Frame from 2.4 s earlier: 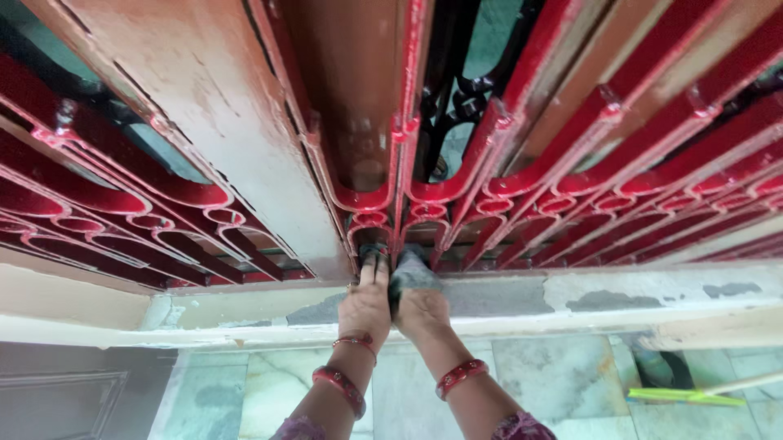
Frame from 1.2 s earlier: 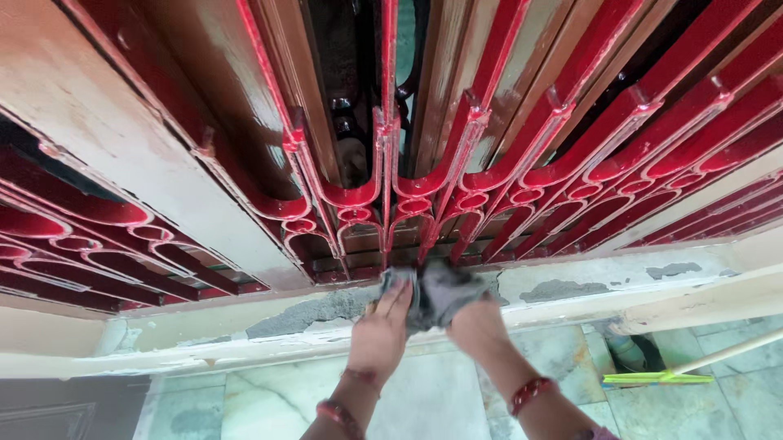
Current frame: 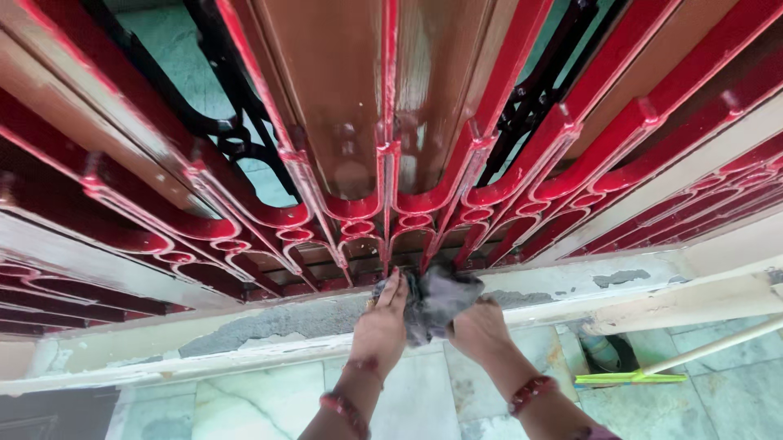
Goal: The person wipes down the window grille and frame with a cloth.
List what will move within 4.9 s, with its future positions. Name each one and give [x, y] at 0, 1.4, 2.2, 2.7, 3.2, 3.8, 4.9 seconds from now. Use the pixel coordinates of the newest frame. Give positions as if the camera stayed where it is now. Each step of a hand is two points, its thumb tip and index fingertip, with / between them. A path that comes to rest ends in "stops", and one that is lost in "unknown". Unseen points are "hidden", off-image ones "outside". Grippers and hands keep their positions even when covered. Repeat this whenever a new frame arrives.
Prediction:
grey frayed cloth: [436, 301] [479, 296] [564, 191] [500, 249] outside [66, 315] [57, 161]
left hand: [394, 320]/[402, 280] [449, 300]/[455, 267] [549, 234]/[536, 185] [481, 256]/[464, 196] outside outside [40, 206]/outside
right hand: [440, 321]/[447, 317] [481, 284]/[478, 255] [541, 231]/[583, 170] [504, 247]/[527, 182] unknown

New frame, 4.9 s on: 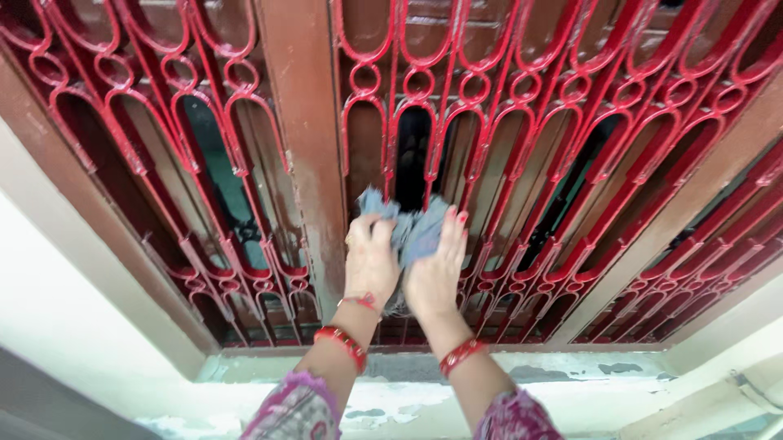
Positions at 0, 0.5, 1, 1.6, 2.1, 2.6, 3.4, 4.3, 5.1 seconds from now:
grey frayed cloth: [409, 232] [443, 101] [541, 94] [667, 64] [730, 145] outside [485, 257] [430, 290] outside
left hand: [390, 245]/[394, 218] [431, 138]/[451, 79] [526, 125]/[532, 71] [661, 64]/[677, 5] [673, 157]/[697, 133] outside [467, 265]/[476, 238] [400, 304]/[389, 286] outside
right hand: [421, 252]/[440, 229] [457, 103]/[539, 43] [635, 50]/[642, 11] [704, 78]/[731, 61] [764, 133]/[776, 113] outside [511, 301]/[510, 295] [454, 307]/[458, 301] outside

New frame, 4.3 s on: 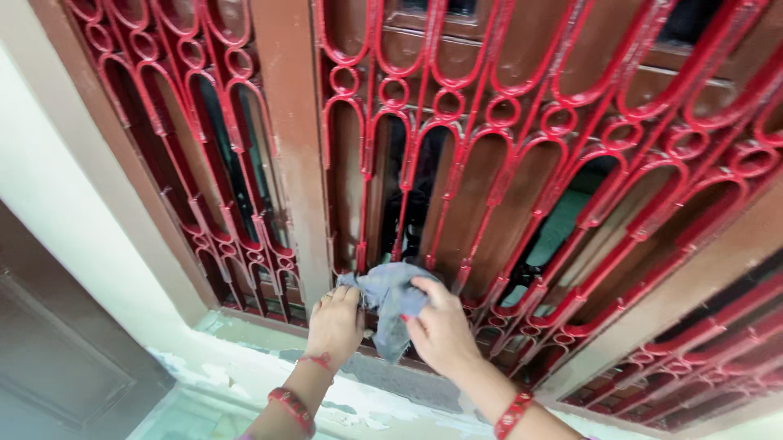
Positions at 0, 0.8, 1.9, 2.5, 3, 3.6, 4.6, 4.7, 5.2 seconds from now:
grey frayed cloth: [391, 301] outside outside outside outside outside outside outside outside
left hand: [362, 307]/[357, 287] outside outside outside outside outside outside outside outside
right hand: [406, 324]/[415, 319] outside unknown

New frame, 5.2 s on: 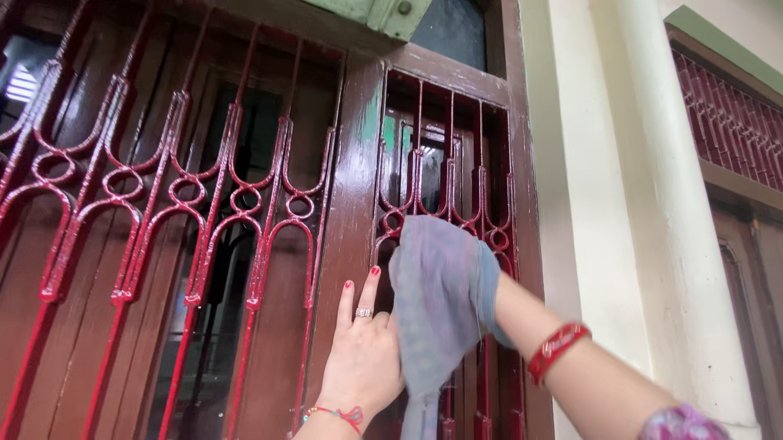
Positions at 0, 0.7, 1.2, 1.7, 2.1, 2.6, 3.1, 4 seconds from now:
grey frayed cloth: [437, 306] [425, 333] [429, 303] [419, 329] [400, 319] [423, 317] [411, 314] [442, 310]
left hand: [398, 344]/[401, 297] [408, 354]/[411, 323] [424, 388]/[408, 347] [377, 387]/[374, 376] [394, 358]/[391, 323] [393, 309]/[387, 281] [396, 301]/[395, 243] [416, 310]/[408, 247]
right hand: [398, 299]/[393, 283] [396, 283]/[391, 270] [415, 247]/[407, 233] [401, 282]/[393, 267] [406, 277]/[401, 263] [425, 267]/[424, 256] [424, 243]/[418, 235] [439, 258]/[434, 244]

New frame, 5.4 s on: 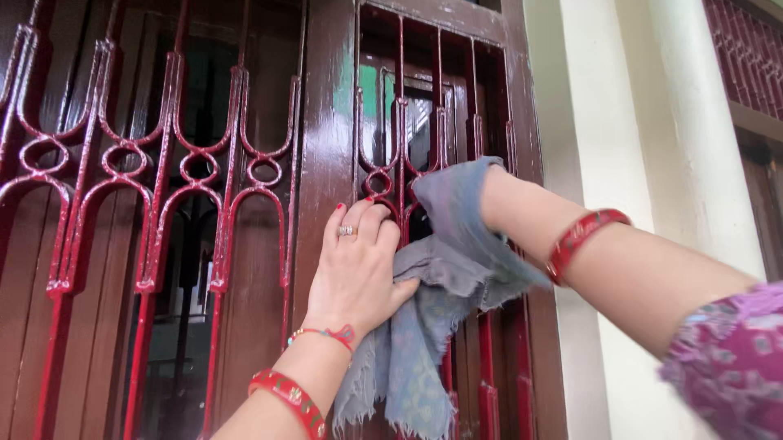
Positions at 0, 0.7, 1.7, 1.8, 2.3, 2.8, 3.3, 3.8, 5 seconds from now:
grey frayed cloth: [438, 275] [463, 294] [450, 303] [472, 296] [478, 306] [478, 320] [493, 321] [465, 290] [407, 223]
left hand: [412, 284]/[389, 230] [416, 303]/[405, 281] [402, 304]/[411, 287] [426, 310]/[414, 288] [441, 306]/[432, 286] [444, 279]/[446, 313] [468, 307]/[477, 315] [405, 228]/[435, 226] [396, 154]/[375, 163]
right hand: [445, 217]/[441, 209] [485, 225]/[472, 221] [455, 244]/[450, 239] [479, 245]/[474, 240] [493, 245]/[493, 240] [491, 250]/[496, 245] [489, 242]/[489, 232] [482, 235]/[482, 226] [415, 169]/[410, 162]

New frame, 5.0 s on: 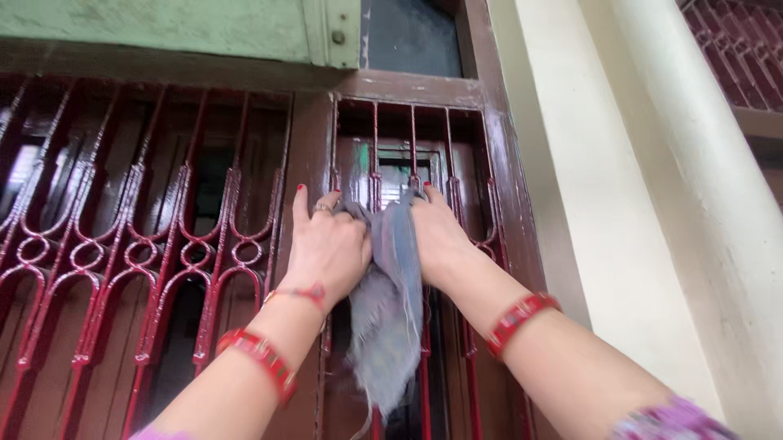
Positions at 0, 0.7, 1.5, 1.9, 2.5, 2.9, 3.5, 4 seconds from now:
grey frayed cloth: [389, 287] [359, 290] [397, 292] [370, 304] [409, 305] [434, 303] [443, 331] [497, 246]
left hand: [367, 224]/[355, 233] [332, 248]/[321, 240] [342, 241]/[332, 238] [364, 229]/[352, 226] [383, 266]/[378, 254] [394, 240]/[390, 240] [415, 280]/[409, 266] [462, 204]/[446, 202]
right hand: [394, 234]/[392, 228] [367, 246]/[356, 203] [386, 252]/[379, 220] [391, 253]/[393, 235] [420, 274]/[416, 240] [427, 246]/[436, 236] [443, 279]/[437, 248] [496, 210]/[493, 195]

